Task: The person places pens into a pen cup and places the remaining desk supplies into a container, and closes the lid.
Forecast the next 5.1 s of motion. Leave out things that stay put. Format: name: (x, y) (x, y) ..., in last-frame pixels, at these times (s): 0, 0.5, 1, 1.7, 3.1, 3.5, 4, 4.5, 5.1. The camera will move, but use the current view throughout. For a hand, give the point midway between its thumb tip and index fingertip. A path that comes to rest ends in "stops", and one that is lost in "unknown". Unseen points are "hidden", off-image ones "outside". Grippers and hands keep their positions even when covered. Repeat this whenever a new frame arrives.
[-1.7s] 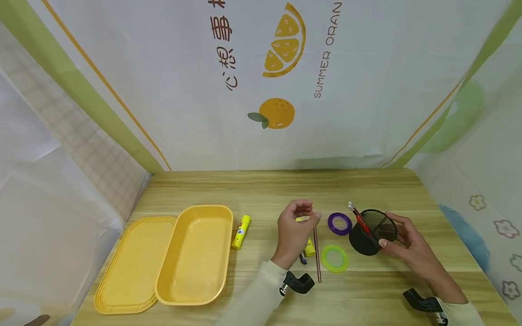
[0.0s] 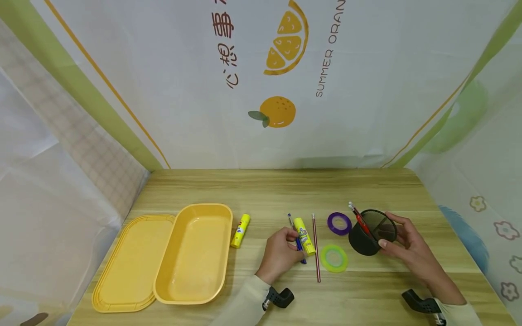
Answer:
blue ballpoint pen: (297, 239) (294, 240) (290, 242) (289, 234) (285, 222) (288, 220) (312, 207) (320, 193) (331, 196)
left hand: (299, 248) (298, 245) (295, 245) (293, 244) (289, 238) (292, 240) (297, 234) (300, 225) (306, 216)

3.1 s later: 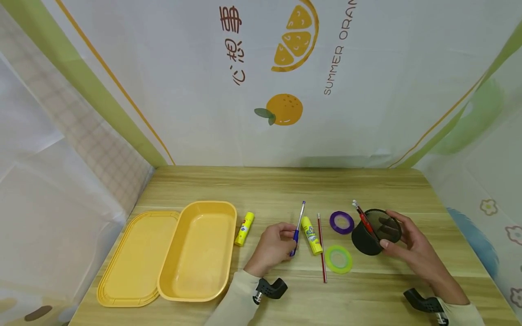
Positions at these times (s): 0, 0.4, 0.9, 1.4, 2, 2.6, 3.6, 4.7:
blue ballpoint pen: (298, 228) (302, 227) (317, 218) (327, 209) (339, 216) (354, 221) (364, 222) (368, 228)
left hand: (294, 238) (297, 240) (302, 235) (305, 225) (312, 216) (338, 209) (360, 209) (361, 215)

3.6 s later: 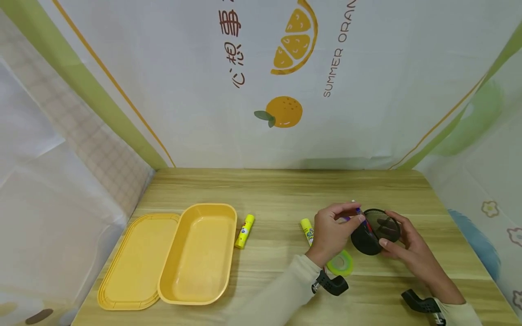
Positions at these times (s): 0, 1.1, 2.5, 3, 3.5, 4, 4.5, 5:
left hand: (360, 211) (361, 217) (331, 232) (322, 253) (325, 271) (327, 274) (328, 272) (323, 264)

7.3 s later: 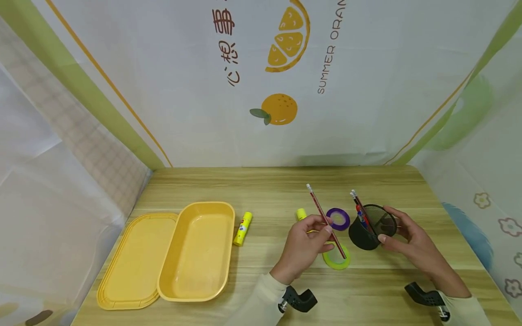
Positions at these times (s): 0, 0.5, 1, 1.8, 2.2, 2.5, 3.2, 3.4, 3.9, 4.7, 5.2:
red striped pencil with eraser: (326, 222) (334, 217) (345, 212) (358, 214) (361, 217) (363, 219) (367, 225) stops
left hand: (330, 227) (339, 221) (350, 216) (359, 214) (361, 217) (362, 218) (365, 222) (365, 222) (360, 222) (337, 218) (312, 220)

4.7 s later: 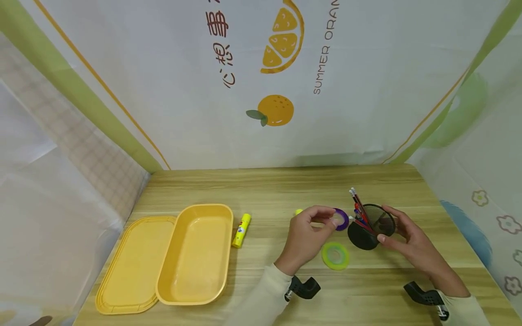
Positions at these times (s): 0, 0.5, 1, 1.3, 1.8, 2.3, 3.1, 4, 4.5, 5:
green tape roll: (335, 256) (335, 256) (335, 256) (335, 256) (335, 256) (335, 256) (336, 258) (335, 259) (334, 259) (325, 254)
left hand: (335, 219) (310, 221) (265, 224) (236, 232) (179, 243) (150, 259) (162, 272) (163, 277) stops
right hand: (378, 220) (387, 219) (384, 228) (372, 240) (345, 249) (335, 253) (330, 258) (327, 259) (325, 258) (317, 253)

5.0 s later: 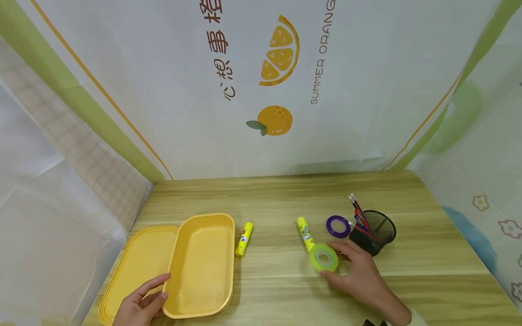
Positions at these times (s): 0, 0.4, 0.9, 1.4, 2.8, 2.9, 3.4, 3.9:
green tape roll: (324, 258) (305, 250) (280, 241) (261, 237) (215, 235) (213, 235) (205, 234) (200, 236)
right hand: (319, 260) (302, 251) (277, 243) (257, 240) (209, 235) (208, 235) (200, 235) (196, 236)

